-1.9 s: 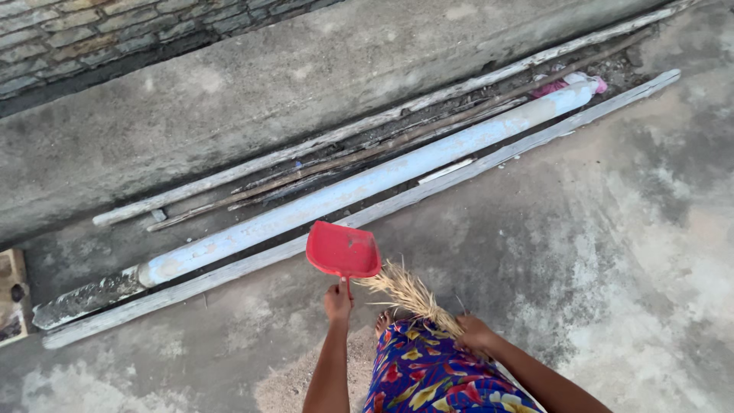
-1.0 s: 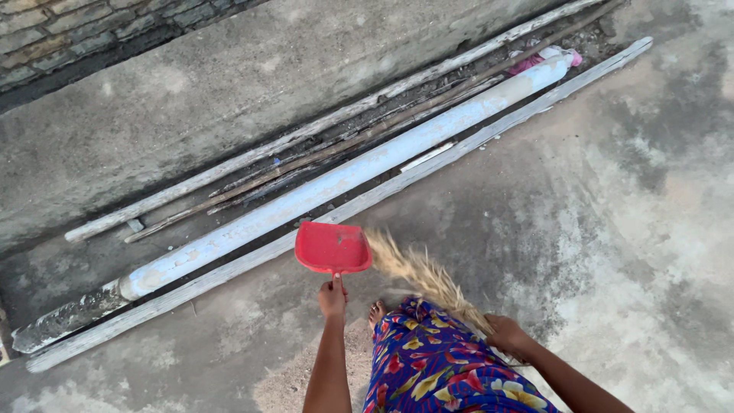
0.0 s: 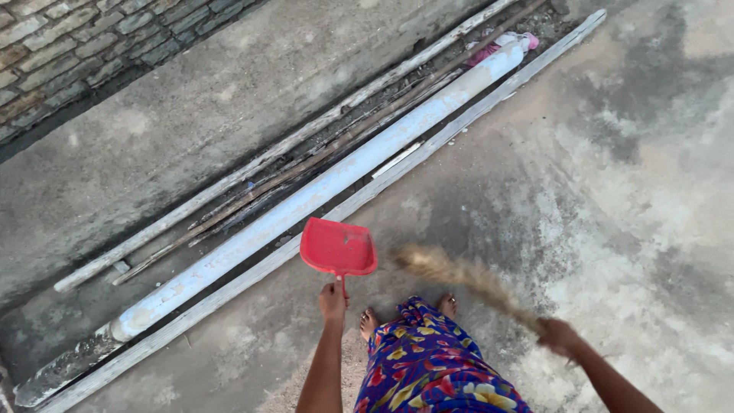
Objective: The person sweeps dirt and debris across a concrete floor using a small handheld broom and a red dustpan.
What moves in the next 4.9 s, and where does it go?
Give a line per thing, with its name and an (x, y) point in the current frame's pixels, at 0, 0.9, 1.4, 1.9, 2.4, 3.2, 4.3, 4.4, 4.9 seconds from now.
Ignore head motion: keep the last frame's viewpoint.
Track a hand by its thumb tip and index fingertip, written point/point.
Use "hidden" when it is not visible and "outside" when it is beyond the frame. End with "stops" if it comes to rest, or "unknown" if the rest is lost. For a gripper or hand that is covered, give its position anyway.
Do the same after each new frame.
red plastic dustpan: (338, 248) (351, 228) (349, 230) (348, 237) (359, 235) (352, 246) (367, 232) (372, 228) (392, 195)
straw hand broom: (473, 281) (465, 250) (460, 234) (472, 219) (458, 232) (495, 204) (491, 207) (468, 232) (536, 194)
left hand: (338, 272)/(345, 284) (353, 256)/(356, 270) (352, 257)/(355, 269) (354, 266)/(357, 279) (363, 265)/(366, 279) (356, 276)/(358, 286) (369, 260)/(371, 272) (373, 256)/(375, 268) (388, 223)/(390, 236)
right hand: (524, 342)/(522, 313) (513, 303)/(512, 288) (496, 303)/(498, 275) (489, 253)/(490, 254) (494, 296)/(488, 281) (497, 262)/(496, 252) (515, 277)/(517, 253) (509, 294)/(510, 264) (535, 249)/(543, 237)

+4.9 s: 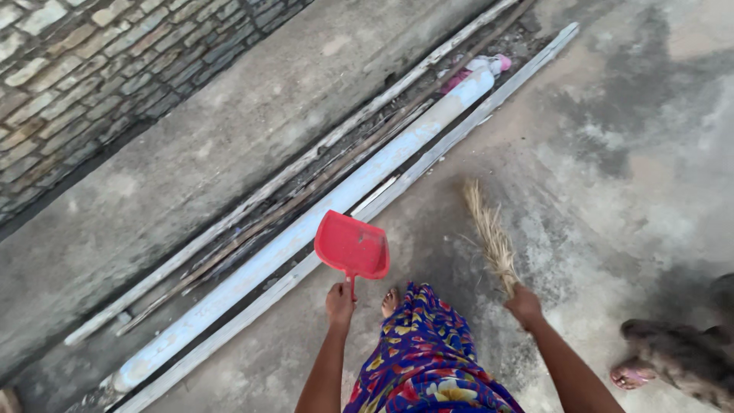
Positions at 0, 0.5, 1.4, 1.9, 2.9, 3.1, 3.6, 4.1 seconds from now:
red plastic dustpan: (352, 247) (355, 212) (355, 200) (357, 204) (366, 200) (370, 197) (362, 202) (374, 200)
straw hand broom: (493, 239) (430, 277) (435, 262) (485, 213) (472, 228) (456, 256) (513, 171) (496, 226)
left hand: (348, 276)/(353, 288) (348, 239)/(353, 253) (350, 223)/(355, 234) (355, 229)/(358, 242) (363, 223)/(367, 238) (366, 221)/(370, 236) (359, 226)/(364, 242) (369, 222)/(373, 236)
right hand: (495, 297)/(504, 282) (471, 328)/(469, 307) (475, 311)/(476, 295) (501, 280)/(506, 257) (506, 292)/(511, 264) (494, 291)/(490, 279) (508, 228)/(517, 222) (541, 281)/(543, 264)

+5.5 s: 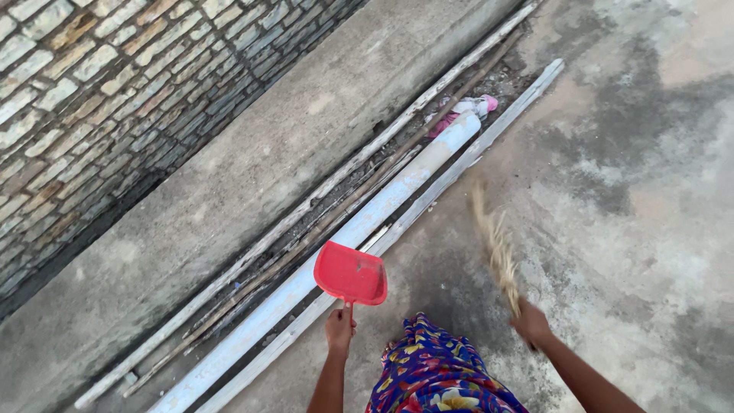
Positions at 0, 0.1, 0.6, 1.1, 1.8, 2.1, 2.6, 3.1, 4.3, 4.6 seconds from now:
red plastic dustpan: (351, 274) (353, 269) (379, 247) (387, 205) (409, 194) (421, 215) (422, 226) (436, 204) (467, 175) (465, 175)
straw hand broom: (498, 250) (484, 270) (533, 264) (485, 309) (480, 299) (485, 309) (485, 390) (469, 321) (505, 253) (513, 332)
left hand: (348, 300)/(353, 314) (350, 294)/(355, 308) (371, 269)/(374, 283) (376, 220)/(374, 235) (393, 206)/(386, 220) (406, 223)/(400, 237) (404, 235)/(396, 248) (415, 210)/(406, 221) (447, 178)/(433, 186) (447, 178)/(433, 188)
right hand: (504, 315)/(508, 295) (512, 344)/(510, 315) (536, 325)/(550, 314) (515, 385)/(526, 352) (465, 384)/(489, 360) (457, 376)/(484, 363) outside (422, 313)/(422, 316) (451, 285)/(461, 287) (448, 318)/(449, 325)

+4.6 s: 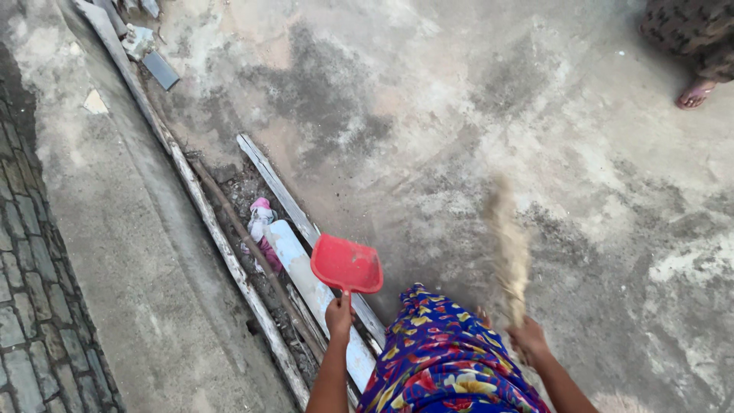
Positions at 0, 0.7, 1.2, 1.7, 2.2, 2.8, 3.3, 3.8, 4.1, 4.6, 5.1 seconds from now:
red plastic dustpan: (346, 265) (352, 232) (395, 181) (406, 170) (415, 152) (419, 116) (393, 81) (429, 5) (426, 8) outside outside
straw hand broom: (512, 258) (444, 207) (611, 190) (478, 171) (610, 150) (518, 115) (493, 92) (526, 79) (478, 82) (597, 39) (527, 50)
left hand: (347, 285)/(352, 300) (352, 254)/(357, 268) (394, 206)/(396, 220) (406, 194)/(407, 208) (414, 178)/(413, 192) (414, 141)/(412, 156) (391, 100)/(390, 117) (423, 38)/(421, 56) (425, 33)/(426, 52) (440, 20)/(442, 41) (451, 16)/(452, 37)
right hand: (497, 319)/(503, 318) (473, 262)/(471, 247) (566, 219)/(572, 225) (505, 220)/(502, 212) (586, 200)/(594, 207) (506, 159)/(515, 162) (498, 143)/(503, 137) (494, 119)/(507, 119) (503, 116)/(506, 113) (566, 78)/(577, 74) (549, 81)/(551, 83)

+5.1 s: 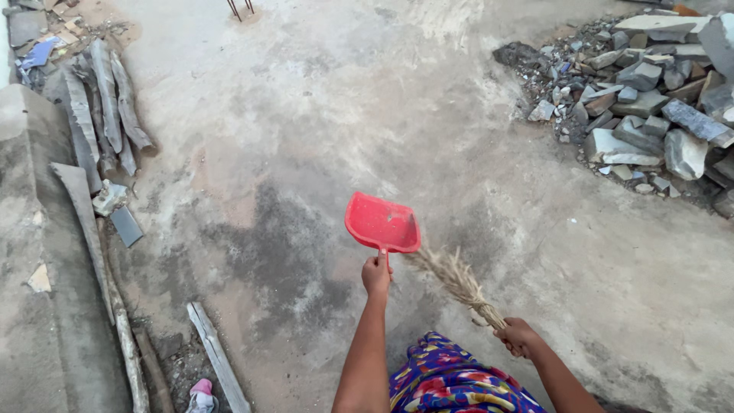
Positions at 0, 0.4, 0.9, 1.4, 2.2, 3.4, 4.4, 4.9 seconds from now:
red plastic dustpan: (383, 225) (376, 232) (378, 228) (378, 224) (361, 201) (353, 202) (371, 186) (378, 180)
straw hand broom: (461, 287) (542, 284) (428, 284) (539, 267) (427, 256) (434, 227) (442, 211) (508, 195)
left hand: (383, 247)/(387, 263) (378, 255)/(380, 270) (380, 252)/(382, 266) (378, 246)/(379, 261) (361, 221)/(362, 235) (351, 217)/(355, 232) (372, 200)/(377, 214) (379, 193)/(385, 205)
right hand: (485, 328)/(488, 327) (515, 309)/(523, 315) (456, 317)/(455, 311) (509, 301)/(517, 307) (443, 291)/(448, 281) (449, 283)/(458, 277) (472, 258)/(480, 245) (501, 227)/(513, 233)

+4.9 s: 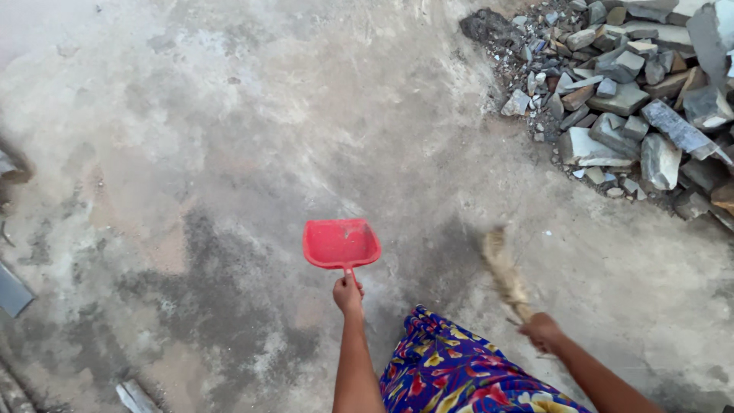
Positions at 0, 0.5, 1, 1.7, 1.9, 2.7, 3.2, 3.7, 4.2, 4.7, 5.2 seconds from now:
red plastic dustpan: (342, 244) (367, 243) (371, 248) (356, 238) (363, 236) (355, 200) (348, 195) (346, 185) (342, 173) (344, 173) (365, 152)
straw hand broom: (507, 278) (431, 271) (541, 263) (436, 239) (509, 233) (416, 223) (520, 207) (389, 208) (495, 187) (457, 157) (438, 150)
left hand: (346, 264)/(354, 276) (373, 261)/(379, 275) (378, 267)/(383, 282) (364, 261)/(371, 272) (372, 258)/(378, 269) (364, 222)/(367, 233) (355, 217)/(357, 228) (351, 206)/(352, 218) (348, 196)/(349, 208) (353, 194)/(355, 205) (373, 172)/(376, 184)
right hand: (502, 322)/(517, 331) (490, 324)/(484, 299) (527, 305)/(541, 318) (483, 309)/(486, 282) (526, 311)/(530, 303) (462, 278)/(460, 258) (497, 241)/(505, 245) (426, 254)/(425, 241) (481, 243)/(489, 240) (448, 204)/(454, 203) (470, 206)/(472, 190)

